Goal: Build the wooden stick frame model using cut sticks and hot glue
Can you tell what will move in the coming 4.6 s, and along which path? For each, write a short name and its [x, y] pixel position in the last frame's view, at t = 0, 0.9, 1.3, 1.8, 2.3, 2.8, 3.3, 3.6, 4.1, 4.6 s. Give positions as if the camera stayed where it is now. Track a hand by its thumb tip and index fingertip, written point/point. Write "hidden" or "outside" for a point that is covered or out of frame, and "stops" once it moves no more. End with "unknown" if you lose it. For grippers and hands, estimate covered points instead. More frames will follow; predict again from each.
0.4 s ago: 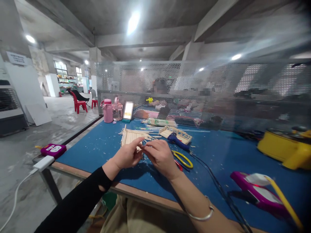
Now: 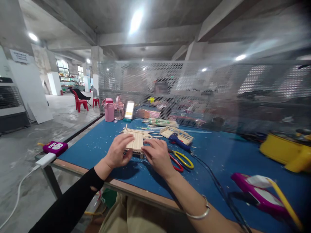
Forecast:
left hand: [130, 148]/[134, 137] [125, 145]/[125, 146] [124, 145]/[124, 147] [125, 144]/[124, 148] [126, 145]/[125, 149] [125, 146]/[124, 150] [126, 146]/[125, 149] [126, 145]/[125, 150] [125, 148]/[125, 145] [126, 147]/[125, 146]

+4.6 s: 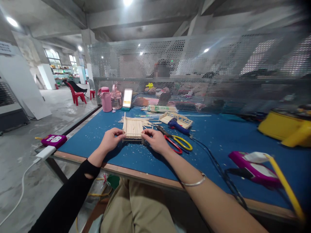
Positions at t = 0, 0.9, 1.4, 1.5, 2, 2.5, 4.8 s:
blue hot glue gun: [178, 126] [178, 126] [175, 124] [175, 124] [182, 114] [178, 120] hidden
wooden stick frame model: [133, 129] [133, 129] [133, 129] [133, 129] [137, 128] [141, 129] [141, 132]
short cut wooden stick: [133, 135] [137, 134] [108, 127] [113, 125] [121, 124] [124, 128] [175, 161]
left hand: [125, 135]/[124, 135] [131, 137]/[135, 137] [114, 121]/[114, 132] [121, 121]/[119, 130] [133, 126]/[125, 131] [135, 128]/[131, 135] [164, 154]/[168, 159]
right hand: [142, 134]/[142, 135] [141, 135]/[140, 134] [179, 128]/[178, 123] [177, 129]/[177, 126] [179, 117]/[181, 119] [172, 125]/[177, 134] unknown

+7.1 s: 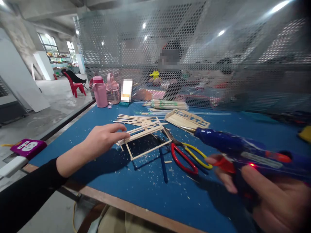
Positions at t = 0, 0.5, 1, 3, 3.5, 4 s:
blue hot glue gun: hidden hidden [192, 143] [179, 173] [177, 173] [185, 163]
wooden stick frame model: [144, 136] [127, 124] [123, 125] [129, 138] stops
short cut wooden stick: hidden hidden [118, 137] [120, 152] stops
left hand: [116, 134]/[128, 137] [110, 123]/[113, 124] [119, 138]/[120, 135] [121, 157]/[119, 158] [121, 158]/[122, 156] [121, 157]/[123, 147]

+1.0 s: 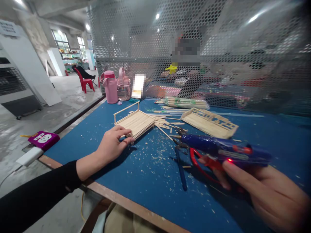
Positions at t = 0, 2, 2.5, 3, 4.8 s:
blue hot glue gun: [224, 150] [204, 183] [202, 183] [214, 173] [208, 136]
wooden stick frame model: [136, 124] [143, 138] [143, 138] [143, 138] [148, 130]
short cut wooden stick: [130, 136] [132, 152] [132, 152] [130, 152] [118, 134]
left hand: [131, 137]/[132, 133] [134, 158]/[131, 159] [134, 159]/[135, 157] [133, 158]/[136, 147] [134, 134]/[135, 130]
right hand: [222, 161]/[227, 185] [204, 194]/[195, 172] [203, 191]/[194, 170] [211, 181]/[204, 181] [210, 146]/[207, 160]

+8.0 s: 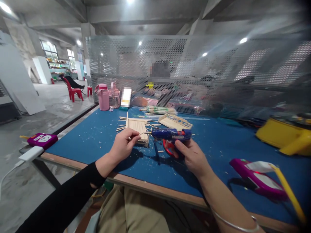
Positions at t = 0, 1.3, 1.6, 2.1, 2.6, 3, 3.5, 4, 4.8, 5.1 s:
blue hot glue gun: [172, 135] [173, 133] [185, 127] [187, 127] [185, 128] [185, 129] stops
short cut wooden stick: [138, 135] [138, 135] [141, 133] [139, 122] [138, 117] stops
left hand: [139, 136]/[139, 138] [139, 136]/[141, 136] [140, 136]/[143, 136] [144, 121]/[145, 120] [143, 119]/[141, 117] [140, 116]/[138, 115] [139, 117]/[138, 115] [138, 119]/[138, 118] stops
right hand: [175, 140]/[171, 142] [175, 138]/[172, 141] [186, 132]/[178, 136] [187, 132]/[178, 136] [186, 132]/[178, 136] [185, 133]/[177, 134] [184, 134]/[177, 137] [184, 135]/[177, 138] stops

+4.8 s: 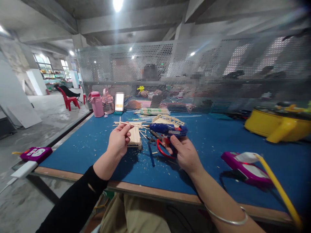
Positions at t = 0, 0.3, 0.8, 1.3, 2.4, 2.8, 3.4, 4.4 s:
blue hot glue gun: [168, 130] [168, 130] [169, 130] [167, 130] [164, 119] [167, 123] stops
left hand: [130, 124]/[129, 124] [129, 122]/[127, 123] [131, 123]/[129, 124] [130, 121]/[128, 121] [136, 135]/[137, 140] [131, 140]/[130, 146] [129, 141]/[129, 146] [131, 137]/[132, 136]
right hand: [170, 135]/[166, 139] [170, 135]/[166, 140] [170, 135]/[166, 138] [168, 135]/[166, 138] [159, 124]/[158, 123] [150, 139]/[149, 139] [148, 142]/[146, 140] [146, 134]/[139, 127]

